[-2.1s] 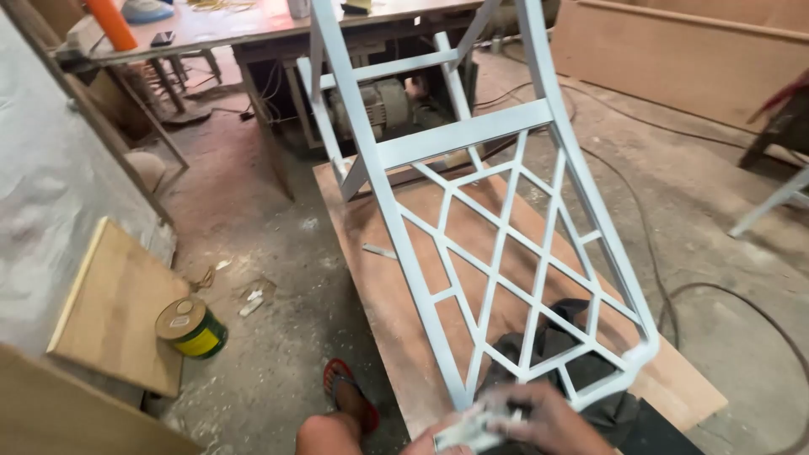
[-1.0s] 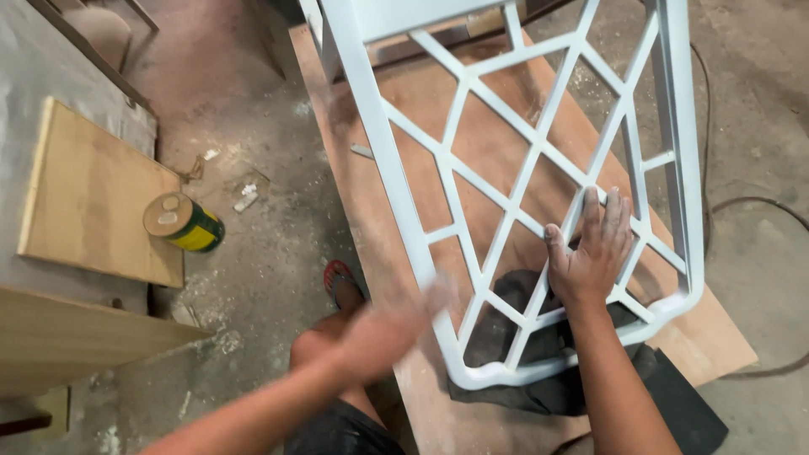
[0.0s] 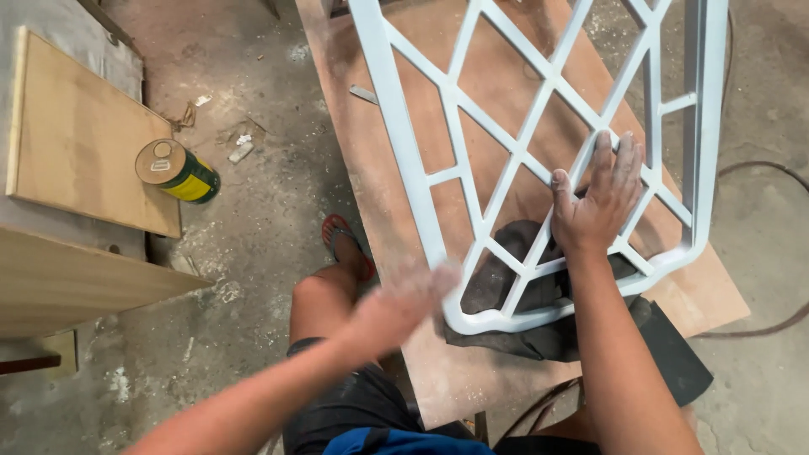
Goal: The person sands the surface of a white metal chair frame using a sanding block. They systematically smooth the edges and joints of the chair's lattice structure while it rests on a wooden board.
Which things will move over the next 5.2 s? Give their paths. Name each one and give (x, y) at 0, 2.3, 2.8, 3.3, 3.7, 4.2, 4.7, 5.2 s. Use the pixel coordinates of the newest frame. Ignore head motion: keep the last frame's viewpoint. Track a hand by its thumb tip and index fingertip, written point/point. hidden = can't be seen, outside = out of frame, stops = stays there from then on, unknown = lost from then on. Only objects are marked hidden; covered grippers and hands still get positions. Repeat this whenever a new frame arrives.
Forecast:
grey sandpaper sanding block: (445, 274) hidden hidden (356, 11) (399, 129) (427, 229) (454, 346) (619, 387)

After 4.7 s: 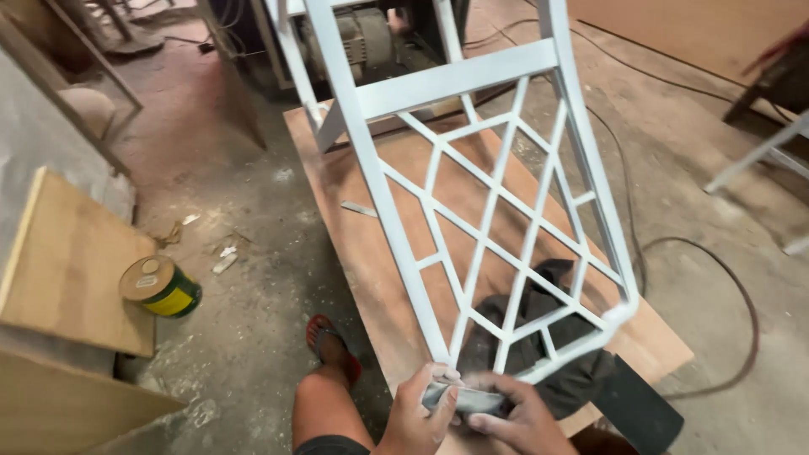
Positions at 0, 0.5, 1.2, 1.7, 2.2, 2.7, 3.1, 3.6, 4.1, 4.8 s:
grey sandpaper sanding block: (463, 401) (608, 426) (594, 409) (454, 345) (448, 345) (449, 345) (386, 165) (377, 145) (382, 145) (445, 347)
left hand: (456, 384)/(459, 383) (427, 396)/(456, 362) (414, 351)/(445, 335) (391, 232)/(409, 242) (383, 238)/(400, 253) stops
right hand: (471, 417)/(465, 385) (614, 443)/outside (592, 406)/(608, 438) (452, 346)/(450, 340) (444, 344)/(442, 343) (452, 350)/(446, 346) (385, 175)/(388, 177) (371, 154)/(375, 143) (382, 147)/(380, 143) (441, 338)/(435, 329)

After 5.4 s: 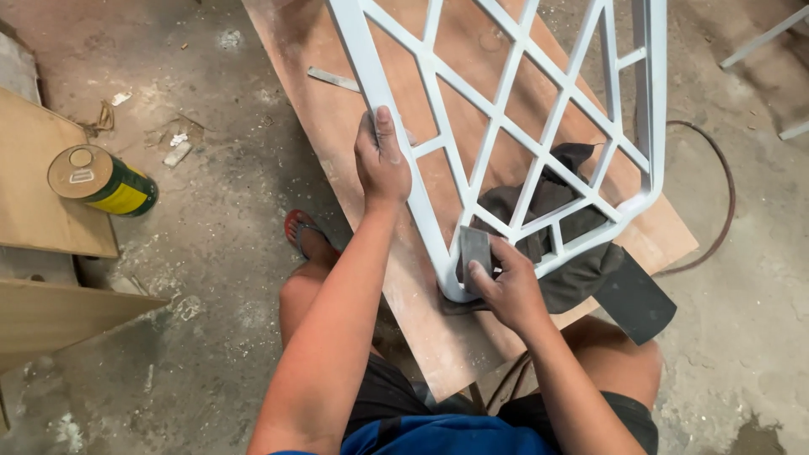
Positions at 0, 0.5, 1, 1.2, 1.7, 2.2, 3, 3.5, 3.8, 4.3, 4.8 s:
grey sandpaper sanding block: (475, 255) (471, 253) (551, 289) (516, 272) (474, 268) (472, 271) (475, 273) (471, 264) (467, 261) (473, 242) (467, 261)
left hand: (376, 110)/(399, 130) (373, 112)/(394, 129) (414, 145)/(380, 145) (443, 180)/(380, 172) (406, 98)/(392, 106) stops
right hand: (474, 260)/(477, 237) (470, 265)/(471, 251) (538, 285)/(530, 270) (503, 278)/(526, 278) (460, 265)/(486, 265) (460, 265)/(484, 270) (461, 268)/(485, 273) (460, 261)/(482, 264) (455, 258)/(476, 258) (461, 239)/(484, 235) (453, 261)/(473, 258)

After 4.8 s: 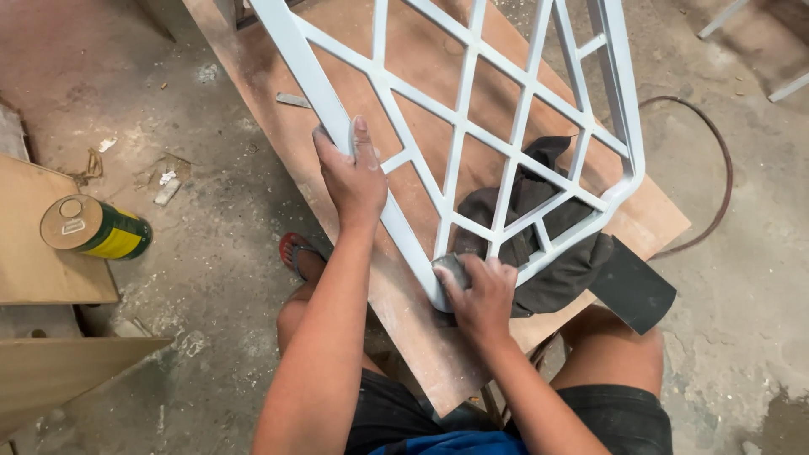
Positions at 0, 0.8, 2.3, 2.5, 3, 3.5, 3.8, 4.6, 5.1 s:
grey sandpaper sanding block: (450, 270) (462, 199) (459, 230) (457, 233) (455, 211) (460, 221) (459, 221) (455, 215) (458, 199)
right hand: (436, 272)/(457, 267) (444, 198)/(475, 194) (450, 247)/(463, 226) (452, 255)/(450, 226) (449, 231)/(442, 200) (456, 241)/(447, 211) (454, 239)/(445, 209) (454, 237)/(449, 211) (457, 222)/(450, 195)

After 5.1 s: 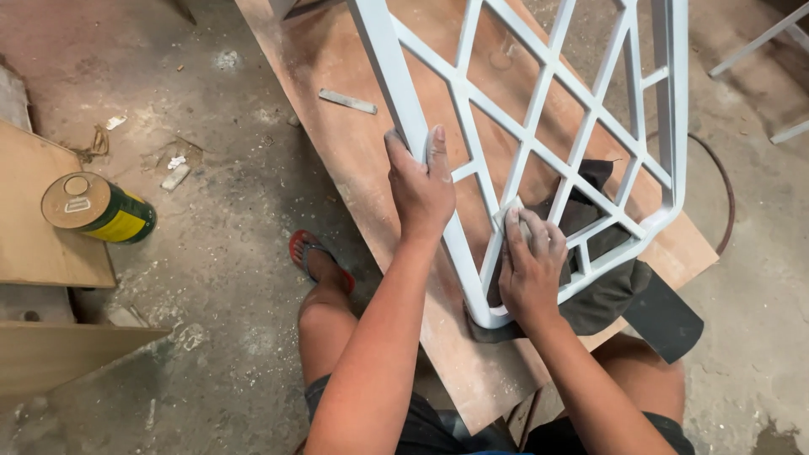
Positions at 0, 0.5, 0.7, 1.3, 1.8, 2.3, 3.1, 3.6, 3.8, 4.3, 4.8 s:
grey sandpaper sanding block: (513, 216) (506, 235) (513, 235) (589, 362) (578, 378) (564, 374) (564, 377) (558, 373) (556, 371) (553, 363) (552, 359)
left hand: (439, 128)/(422, 137) (439, 130)/(422, 137) (442, 133)/(420, 136) (514, 284)/(517, 210) (483, 235)/(502, 189) (465, 184)/(480, 177) (481, 161)/(480, 167) (480, 161)/(485, 176) (490, 194)/(497, 166) (500, 348)/(518, 283) (469, 238)/(454, 169)
right hand: (509, 239)/(507, 211) (504, 261)/(499, 236) (507, 266)/(502, 238) (609, 361)/(583, 361) (578, 375)/(580, 376) (564, 371)/(572, 377) (565, 374)/(568, 378) (560, 372)/(564, 372) (558, 367)/(564, 367) (557, 362)/(561, 364) (555, 360)/(560, 361)

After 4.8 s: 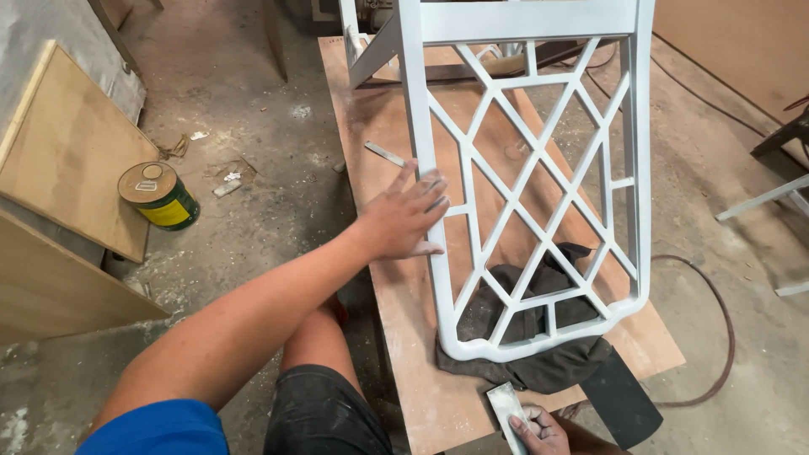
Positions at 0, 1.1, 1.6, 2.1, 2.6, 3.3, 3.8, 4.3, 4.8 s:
grey sandpaper sanding block: (509, 415) (512, 420) (556, 362) (501, 262) (502, 224) (506, 225) (488, 256) (505, 222) (502, 276)
left hand: (445, 254)/(446, 200) (471, 266)/(496, 223) (493, 190)/(485, 139) (485, 184)/(479, 139) (483, 185)/(478, 142) (485, 187)/(477, 146) (492, 186)/(478, 146) stops
right hand: (512, 415)/(517, 419) (513, 418)/(523, 426) (543, 370)/(566, 385) (499, 281)/(502, 254) (505, 247)/(490, 230) (502, 241)/(507, 218) (486, 271)/(489, 249) (500, 240)/(502, 216) (496, 296)/(499, 272)

